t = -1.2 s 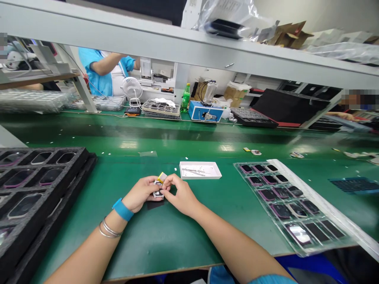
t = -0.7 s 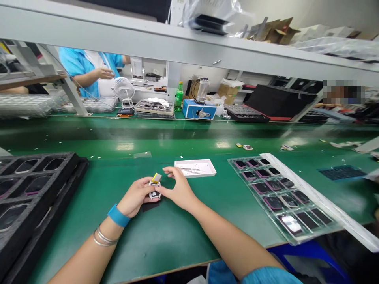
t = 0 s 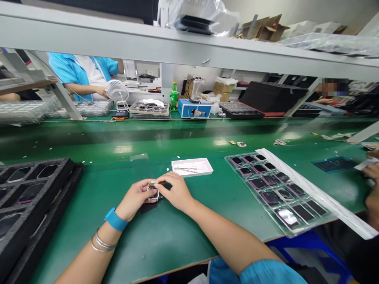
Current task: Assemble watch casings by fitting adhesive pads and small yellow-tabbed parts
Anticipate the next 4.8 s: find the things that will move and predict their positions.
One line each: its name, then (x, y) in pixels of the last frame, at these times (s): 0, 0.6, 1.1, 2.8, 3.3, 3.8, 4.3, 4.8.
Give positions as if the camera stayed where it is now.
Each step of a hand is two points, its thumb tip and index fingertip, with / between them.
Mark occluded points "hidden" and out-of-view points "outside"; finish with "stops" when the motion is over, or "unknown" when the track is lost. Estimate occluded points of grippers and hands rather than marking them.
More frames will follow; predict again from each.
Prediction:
white watch casing with yellow-tabbed battery: (153, 192) (153, 185) (152, 184) hidden hidden hidden hidden hidden
white watch casing with yellow-tabbed battery: (241, 144) (241, 144) (241, 144) (241, 144) (241, 144) (224, 141) (151, 185) (147, 188)
left hand: (160, 189)/(160, 183) (150, 182)/(157, 174) (153, 183)/(156, 172) unknown
right hand: (156, 184)/(155, 185) (158, 184)/(154, 186) (157, 186)/(153, 187) (160, 179)/(157, 172) (209, 137)/(208, 132) (221, 140)/(224, 138) (159, 191)/(149, 175) (155, 193)/(152, 190)

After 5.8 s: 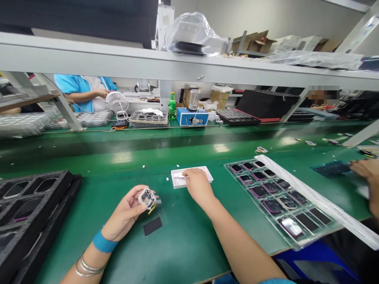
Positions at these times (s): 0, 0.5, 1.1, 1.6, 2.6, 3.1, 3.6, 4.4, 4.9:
white watch casing with yellow-tabbed battery: (147, 198) (148, 200) (149, 201) (145, 197) (139, 197) (134, 196) (129, 195) (111, 189) (107, 179)
left hand: (148, 203)/(148, 189) (149, 208)/(149, 191) (151, 206)/(150, 191) (146, 201)/(148, 186) (143, 190)/(139, 186) unknown
right hand: (181, 179)/(177, 180) (159, 197)/(157, 198) (156, 198)/(154, 201) (158, 195)/(157, 188) unknown

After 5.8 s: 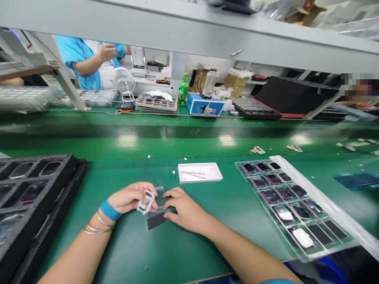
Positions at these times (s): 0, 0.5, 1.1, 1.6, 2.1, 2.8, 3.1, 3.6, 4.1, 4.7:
white watch casing with yellow-tabbed battery: (145, 203) (147, 205) (148, 205) (158, 199) (160, 200) (161, 199) (163, 200) (164, 200) (162, 194) (162, 192)
small black adhesive pad: hidden (163, 215) (162, 206) (162, 202) (161, 201) (162, 200) (164, 202) hidden hidden hidden
left hand: (149, 199)/(153, 193) (151, 202)/(156, 197) (153, 201)/(158, 196) (166, 192)/(165, 191) (169, 194)/(167, 193) (169, 194)/(167, 192) (170, 195)/(170, 192) (173, 197)/(171, 193) (164, 189)/(168, 182) (170, 197)/(169, 181)
right hand: (166, 216)/(163, 214) (163, 215)/(162, 215) (165, 211)/(165, 213) (165, 203)/(168, 201) (164, 201)/(166, 200) (167, 200)/(166, 194) (169, 190)/(169, 188) (169, 191)/(168, 193) (165, 196)/(161, 197) (164, 198)/(164, 182)

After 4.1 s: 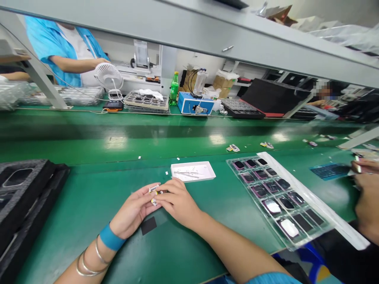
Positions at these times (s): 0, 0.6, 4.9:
white watch casing with yellow-tabbed battery: (155, 196) (155, 195) outside
left hand: (157, 191)/(161, 183) (163, 200)/(162, 182) outside
right hand: (158, 198)/(154, 200) (157, 201)/(157, 184) unknown

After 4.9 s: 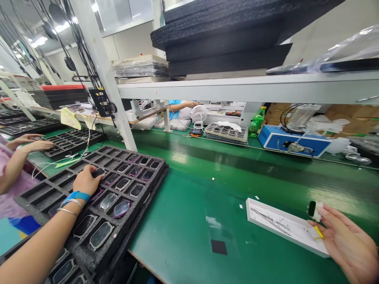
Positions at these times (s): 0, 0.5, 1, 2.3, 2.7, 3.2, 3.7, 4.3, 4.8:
white watch casing with yellow-tabbed battery: hidden hidden (314, 210) (314, 209) (315, 210) (316, 211) (254, 207) (232, 218) (228, 217)
left hand: (103, 173)/(97, 169) (104, 173)/(96, 170) (104, 173)/(96, 170) (103, 173)/(96, 170) (105, 171)/(96, 170) (108, 170)/(97, 171) (200, 235)/(198, 204) (231, 218)/(232, 207) (231, 224)/(230, 207)

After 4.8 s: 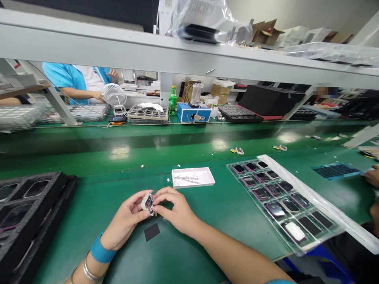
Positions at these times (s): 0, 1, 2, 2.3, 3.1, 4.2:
white watch casing with yellow-tabbed battery: (149, 204) (149, 204) (150, 206) (149, 204) (152, 211) (136, 205)
clear backing sheet with black adhesive pads: (150, 214) (150, 214) (150, 214) (150, 214) (150, 214) (145, 194)
left hand: (151, 209)/(151, 191) (151, 209)/(151, 191) (150, 211)/(151, 194) (150, 209)/(151, 192) (153, 210)/(158, 198) (141, 200)/(143, 195)
right hand: (154, 208)/(152, 206) (155, 209)/(155, 208) (159, 202)/(156, 205) (158, 203)/(155, 205) (159, 211)/(157, 205) (156, 207)/(151, 203)

